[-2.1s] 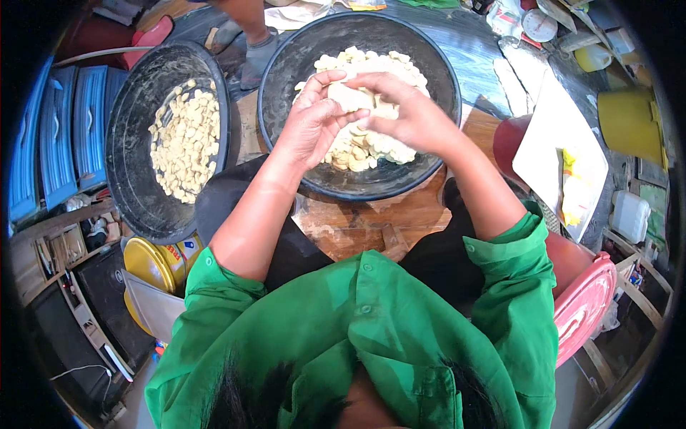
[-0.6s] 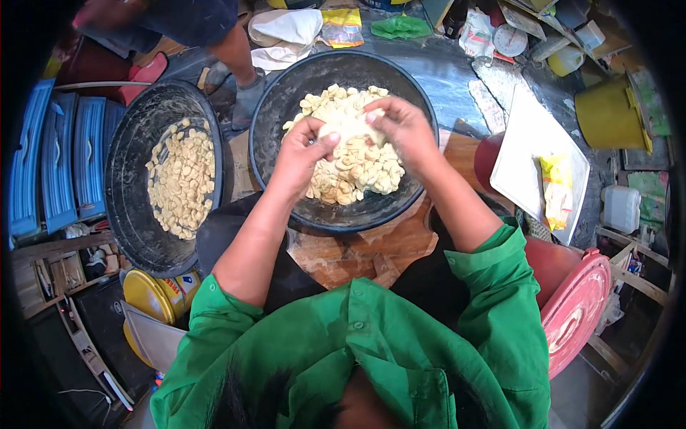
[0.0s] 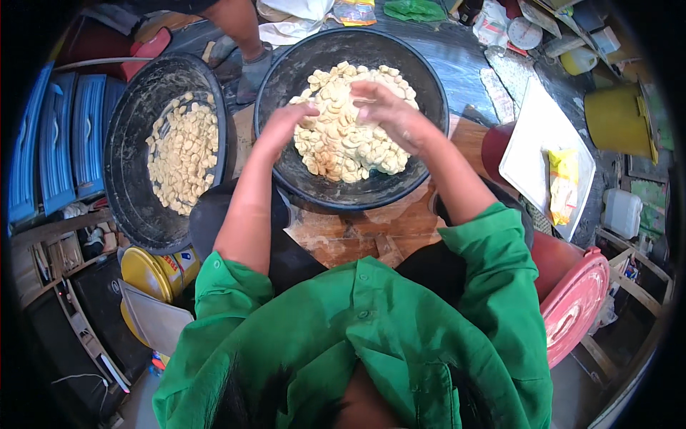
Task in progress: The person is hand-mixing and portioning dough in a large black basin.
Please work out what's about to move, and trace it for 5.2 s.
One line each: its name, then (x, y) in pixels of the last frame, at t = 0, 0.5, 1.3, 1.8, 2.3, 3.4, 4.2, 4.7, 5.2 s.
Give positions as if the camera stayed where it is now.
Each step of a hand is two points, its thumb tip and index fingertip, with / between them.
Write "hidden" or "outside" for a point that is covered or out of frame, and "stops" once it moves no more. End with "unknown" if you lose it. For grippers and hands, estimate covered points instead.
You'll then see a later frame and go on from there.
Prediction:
bunch of pale dough pieces: (354, 123) (354, 125) (312, 135) (287, 107) (320, 133) (335, 136) (329, 144) (314, 134) (296, 176)
left hand: (306, 105)/(314, 113) (305, 96)/(302, 96) (299, 118)/(309, 114) (283, 92)/(284, 83) (299, 118)/(296, 112) (313, 125)/(309, 101) (318, 102)/(312, 101) (318, 124)/(319, 130) (297, 106)/(292, 106)
right hand: (367, 102)/(359, 92) (364, 163)/(368, 172) (317, 103)/(318, 107) (298, 160)/(298, 138) (366, 171)/(368, 166) (334, 181)/(344, 174) (326, 162)/(331, 175) (343, 81)/(355, 76) (296, 176)/(285, 162)

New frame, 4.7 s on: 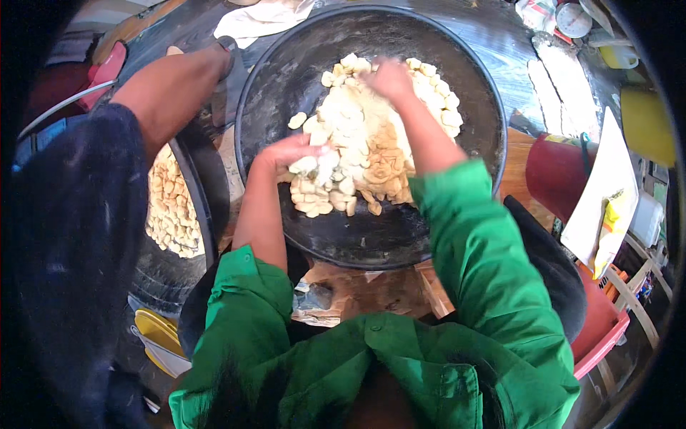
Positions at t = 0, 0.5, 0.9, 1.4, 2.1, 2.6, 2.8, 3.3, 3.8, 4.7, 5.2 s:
bunch of pale dough pieces: (322, 166) (305, 215) (339, 169) (351, 149) (373, 139) (363, 135) (349, 133) (306, 109) (295, 114) (333, 193) (328, 210)
left hand: (325, 154)/(327, 155) (293, 127)/(285, 122) (329, 170)/(336, 163) (341, 145)/(347, 136) (371, 112)/(379, 128) (363, 143)/(366, 103) (343, 128)/(352, 107) (302, 110)/(307, 108) (291, 114)/(295, 112) (331, 151)/(318, 151) (334, 162)/(334, 172)
right hand: (352, 83)/(367, 71) (304, 213)/(288, 196) (344, 170)/(347, 150) (354, 164)/(354, 139) (384, 135)/(380, 109) (353, 158)/(350, 119) (361, 135)/(359, 112) (372, 105)/(370, 90) (357, 127)/(351, 112) (349, 207)/(357, 209) (352, 198)/(354, 202)

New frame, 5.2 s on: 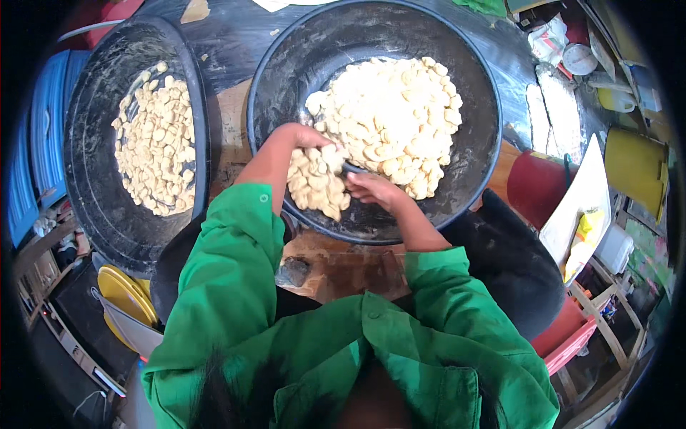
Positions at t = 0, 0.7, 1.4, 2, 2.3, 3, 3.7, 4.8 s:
yellow and clear plastic flour bag: (584, 242) (584, 242) (584, 242) (584, 242) (584, 242) (584, 242) (584, 242) (558, 186)
bunch of pale dough pieces: (318, 180) (338, 179) (384, 120) (384, 120) (384, 120) (378, 184) (381, 211) (440, 269)
left hand: (335, 133)/(329, 144) (348, 160)/(329, 145) (71, 188)/(71, 188) (310, 97)/(307, 91) (305, 92)/(301, 90) (343, 151)/(345, 155) (373, 157)/(371, 163) (345, 213)/(326, 154)
right hand: (346, 171)/(344, 178) (331, 183)/(342, 158) (134, 137)/(151, 79) (335, 67)/(347, 49) (316, 171)/(309, 156) (370, 183)/(399, 162) (363, 180)/(389, 164) (563, 212)/(564, 213)

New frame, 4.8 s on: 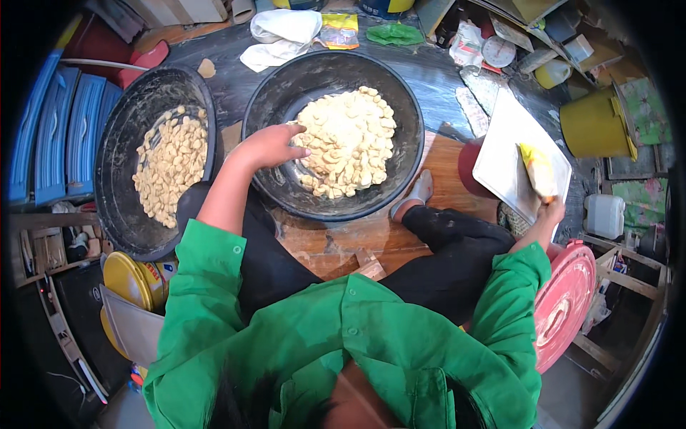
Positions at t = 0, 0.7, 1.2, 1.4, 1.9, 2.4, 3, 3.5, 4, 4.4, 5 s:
yellow and clear plastic flour bag: (538, 172) (381, 153) (317, 165) (324, 146) (332, 129) (323, 171) (486, 131) (570, 188) (569, 206) stops
bunch of pale dough pieces: (345, 142) (345, 142) (345, 142) (345, 142) (345, 142) (345, 142) (345, 142) (345, 142) (345, 142) (334, 141) (300, 131)
left hand: (308, 154)/(302, 130) (326, 151)/(360, 143) (292, 132)/(294, 127) (299, 111)/(298, 107) (293, 92)/(299, 95) (307, 162)/(326, 161) (324, 159)/(332, 163) (351, 168)/(349, 171) (341, 171)/(345, 176) (344, 170)/(361, 183) (338, 138)/(356, 148)
right hand: (551, 195)/(552, 195) (444, 148)/(461, 128) (367, 189)/(371, 183) (378, 172)/(384, 164) (402, 150)/(408, 140) (336, 150)/(333, 143) (534, 110)/(537, 104) (597, 177)/(598, 172) (457, 128)/(457, 115) (347, 194)/(355, 176) (363, 150)/(377, 149)

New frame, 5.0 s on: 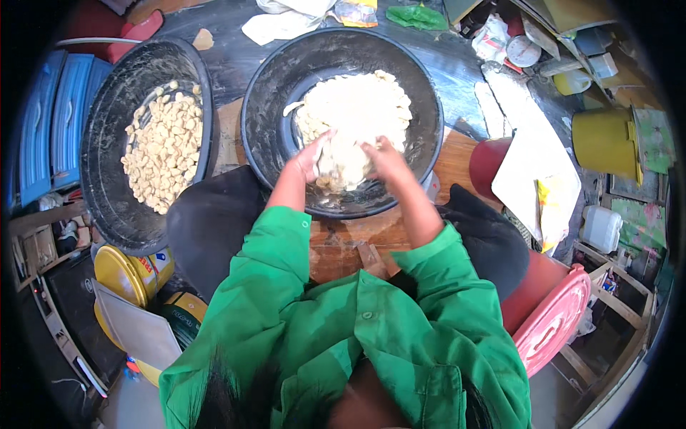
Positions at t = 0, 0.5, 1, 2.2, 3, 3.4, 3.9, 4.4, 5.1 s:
bunch of pale dough pieces: (345, 159) (365, 103) (350, 126) (363, 140) (350, 118) (355, 112) (344, 101) (312, 70) (366, 103)
left hand: (332, 129)/(350, 139) (263, 65)/(358, 59) (311, 97)/(357, 95) (340, 127)/(366, 115) (309, 103)/(352, 93) (323, 102)/(353, 89) (315, 90)/(348, 82) (299, 77)/(322, 63) (363, 107)/(366, 95)
right hand: (362, 145)/(373, 143) (421, 99)/(411, 68) (416, 86)/(406, 86) (441, 82)/(431, 72) (376, 146)/(370, 99) (406, 131)/(416, 108) (378, 139)/(356, 118) (364, 177)/(352, 155) (377, 116)/(375, 90)

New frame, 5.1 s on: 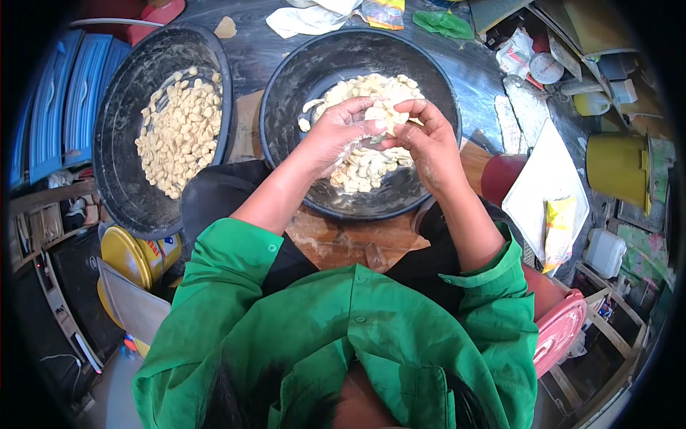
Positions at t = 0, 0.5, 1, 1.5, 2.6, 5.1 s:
bunch of pale dough pieces: (384, 116) (336, 102) (366, 116) (383, 124) (368, 136) (376, 131)
left hand: (380, 120)/(383, 106) (341, 101)/(345, 90) (341, 147)/(335, 122) (350, 142)/(339, 121) (354, 103)/(371, 110) (379, 113)/(385, 86)
right hand: (393, 129)/(393, 103) (446, 87)/(441, 83) (370, 113)/(394, 88) (406, 102)/(402, 95) (373, 150)/(378, 127) (594, 326)/(656, 279)

